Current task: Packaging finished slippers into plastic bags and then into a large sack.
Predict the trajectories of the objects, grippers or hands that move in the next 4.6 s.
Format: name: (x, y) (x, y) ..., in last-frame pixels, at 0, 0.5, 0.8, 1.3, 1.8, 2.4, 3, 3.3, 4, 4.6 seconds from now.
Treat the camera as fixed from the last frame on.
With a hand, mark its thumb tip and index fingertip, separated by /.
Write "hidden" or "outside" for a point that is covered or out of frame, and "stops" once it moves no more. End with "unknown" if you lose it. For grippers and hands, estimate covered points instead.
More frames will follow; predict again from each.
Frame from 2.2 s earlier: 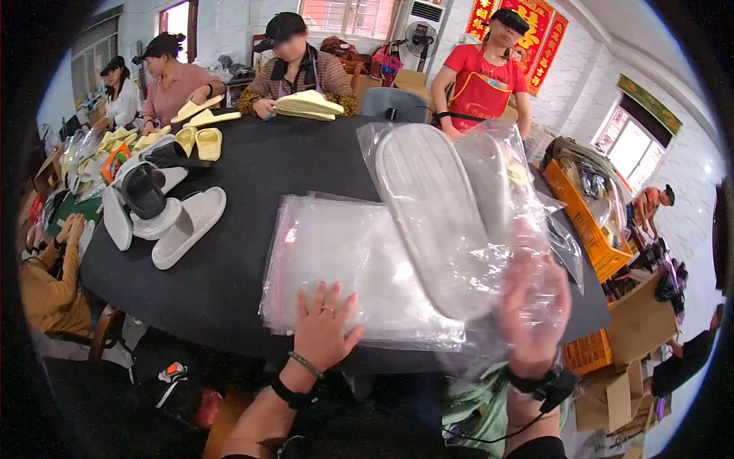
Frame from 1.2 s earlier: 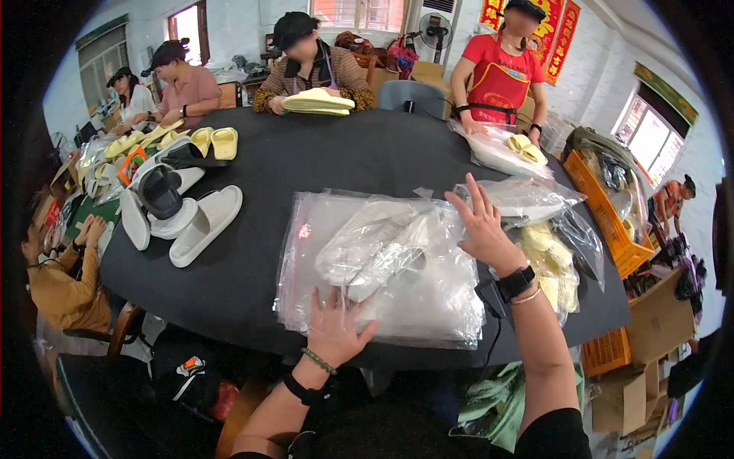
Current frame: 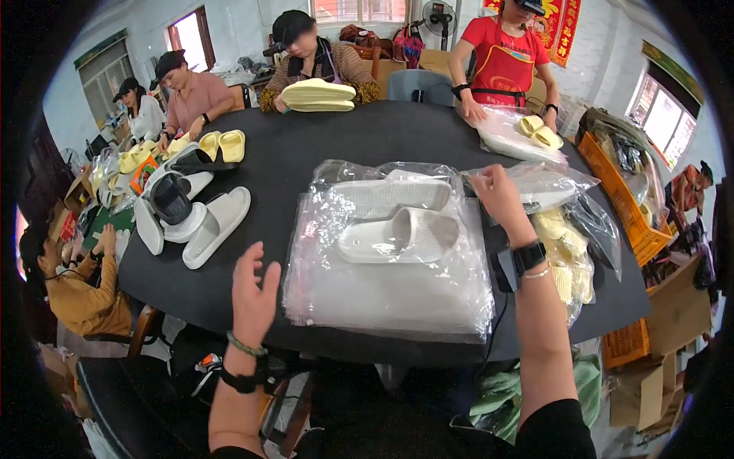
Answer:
pair of white slippers: (396, 220) (394, 220) (385, 234) (388, 241) (392, 239) (396, 243) stops
clear plastic bag: (390, 218) (391, 223) (383, 240) (383, 238) (382, 240) (384, 245) (387, 246) (387, 246) (383, 254) (385, 246)
left hand: (276, 269)/(261, 248) (312, 232)/(297, 217) (283, 236)/(269, 210) (279, 246)/(282, 246) (286, 258)/(286, 261) (310, 248)/(314, 213) (339, 199)/(340, 193) (328, 187)/(328, 189) (318, 214)/(314, 203) (335, 230)/(346, 212)
right hand: (472, 180)/(486, 174) (467, 246)/(478, 221) (467, 274)/(473, 239) (471, 193)/(470, 208) (462, 183)/(459, 191) (449, 279)/(479, 231) (444, 299)/(472, 255) stops

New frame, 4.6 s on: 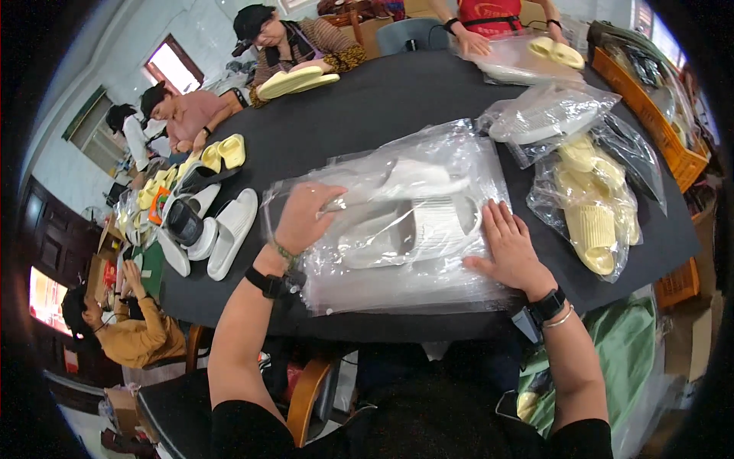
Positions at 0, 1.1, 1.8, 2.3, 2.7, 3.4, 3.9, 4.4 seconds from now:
pair of white slippers: (399, 212) (420, 211) (420, 208) (367, 207) (372, 207) (367, 209) (305, 219) (248, 174)
clear plastic bag: (392, 216) (412, 216) (409, 215) (418, 216) (421, 218) (420, 220) (396, 223) (404, 225)
left hand: (336, 211)/(341, 190) (398, 209)/(393, 173) (402, 209)/(404, 200) (351, 205)/(355, 202) (361, 206)/(362, 203) (360, 209)/(362, 203) (301, 218)/(304, 213) (249, 180)/(250, 171)
right hand: (468, 261)/(490, 206) (479, 277)/(486, 228) (471, 289)/(489, 253) (492, 242)/(503, 231) (469, 204)/(484, 168) (472, 238)/(478, 192) (457, 220)/(472, 179) (456, 229)/(475, 177)

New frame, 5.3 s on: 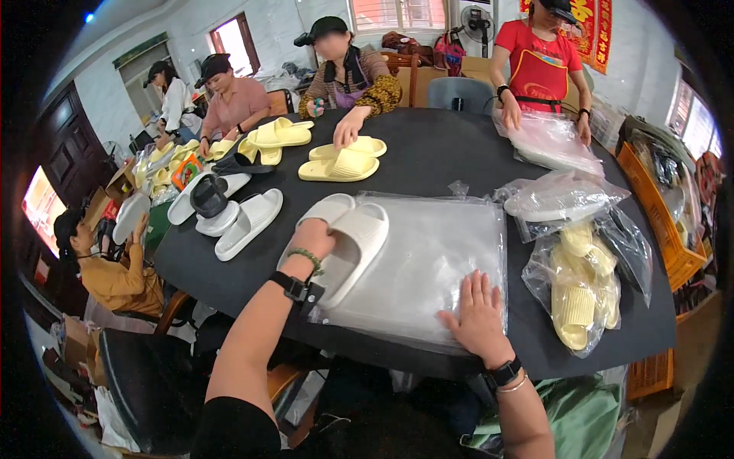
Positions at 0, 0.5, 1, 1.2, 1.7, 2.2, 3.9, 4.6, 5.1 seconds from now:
pair of white slippers: (336, 247) (367, 264) (378, 270) (377, 268) (300, 203) (208, 176) (219, 183) stops
bagged pair of white slippers: (560, 200) (560, 200) (560, 200) (560, 200) (560, 200) (560, 200) (607, 129) (552, 134) (552, 134)
pair of black slippers: (627, 244) (627, 244) (627, 244) (627, 244) (627, 244) (627, 244) (627, 244) (624, 234) (651, 213)
clear plastic bag: (628, 247) (628, 247) (628, 247) (628, 247) (628, 247) (628, 247) (628, 247) (620, 228) (645, 206)
left hand: (334, 236)/(325, 235) (362, 256)/(354, 253) (371, 269)/(359, 264) (369, 264)/(359, 265) (273, 200)/(272, 200) (318, 235)/(310, 206) (385, 322)/(384, 292) (391, 324)/(388, 292) (395, 321)/(392, 290)
right hand: (444, 313)/(472, 279) (445, 314)/(473, 280) (449, 315)/(477, 280) (447, 315)/(475, 281) (448, 315)/(477, 281) (448, 316)/(476, 281) (604, 251)/(627, 228) (631, 275)/(639, 247) (673, 226)/(679, 207)

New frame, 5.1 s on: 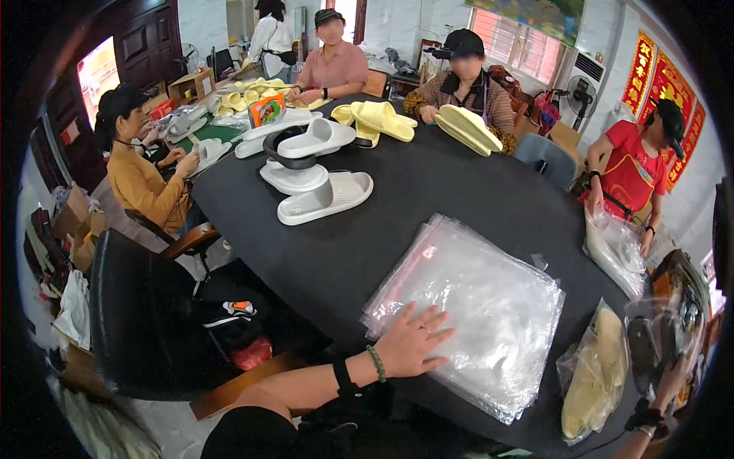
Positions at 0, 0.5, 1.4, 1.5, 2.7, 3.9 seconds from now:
pair of black slippers: (663, 344) (622, 291) (463, 317) (463, 316) (473, 309) (474, 309)
clear plastic bag: (663, 339) (616, 279) (469, 312) (470, 311) (471, 311) (476, 315)
left hand: (442, 359)/(451, 329) (443, 358)/(451, 329) (430, 366)/(437, 342) (431, 366)/(437, 342) (440, 359)/(437, 337) (512, 396)/(525, 379)
right hand: (673, 363)/(685, 349) (685, 294)/(695, 272) (545, 325)/(555, 325) (545, 324)/(555, 324) (549, 300)/(546, 303) (547, 298)/(545, 302)

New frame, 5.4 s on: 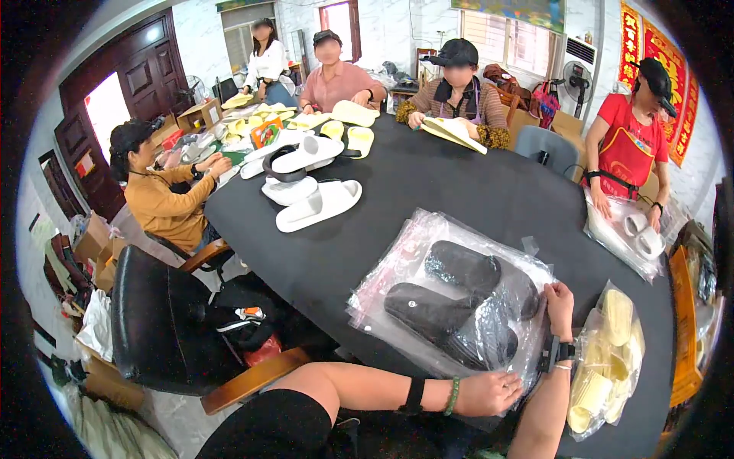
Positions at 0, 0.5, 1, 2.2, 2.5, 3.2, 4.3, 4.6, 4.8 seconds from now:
left hand: (501, 405)/(518, 389) (502, 409)/(529, 393) (506, 405)/(531, 384) (437, 305)/(445, 289) (404, 267)/(395, 266) (408, 242)/(408, 253) (427, 235)/(436, 218) (425, 220)/(424, 217) (419, 217)/(421, 210)
right hand: (547, 285)/(546, 291) (548, 285)/(548, 291) (548, 284)/(547, 289) (535, 327)/(543, 314) (533, 326)/(539, 312) (529, 322)/(532, 305) (524, 326)/(533, 309) stops

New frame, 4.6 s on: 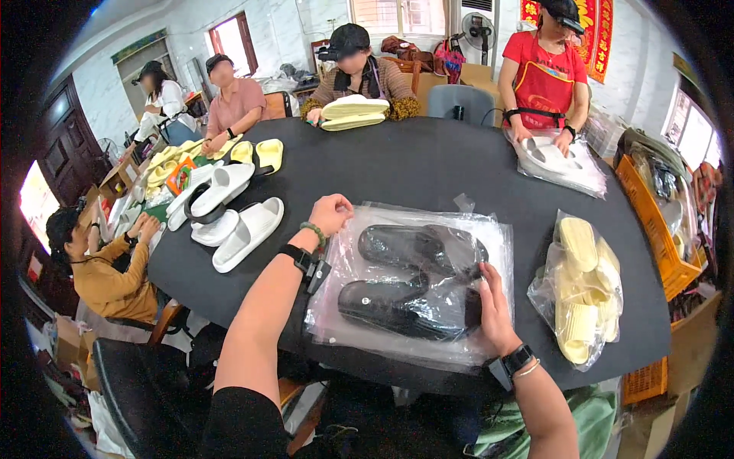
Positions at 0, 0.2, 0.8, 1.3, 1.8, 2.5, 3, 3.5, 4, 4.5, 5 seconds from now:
pair of black slippers: (415, 281) (413, 283) (416, 282) (417, 284) (414, 283) (418, 280) (421, 280) (414, 278) (324, 265) (298, 218) (411, 281)
left hand: (352, 215)/(350, 212) (345, 213)/(345, 206) (362, 259)/(356, 254) (360, 262)/(358, 267) (350, 271)/(364, 257) (349, 294)/(391, 261) (398, 285)/(425, 261) (391, 276)/(404, 265) (306, 262)/(310, 256) (291, 224)/(288, 220) (425, 275)/(412, 274)

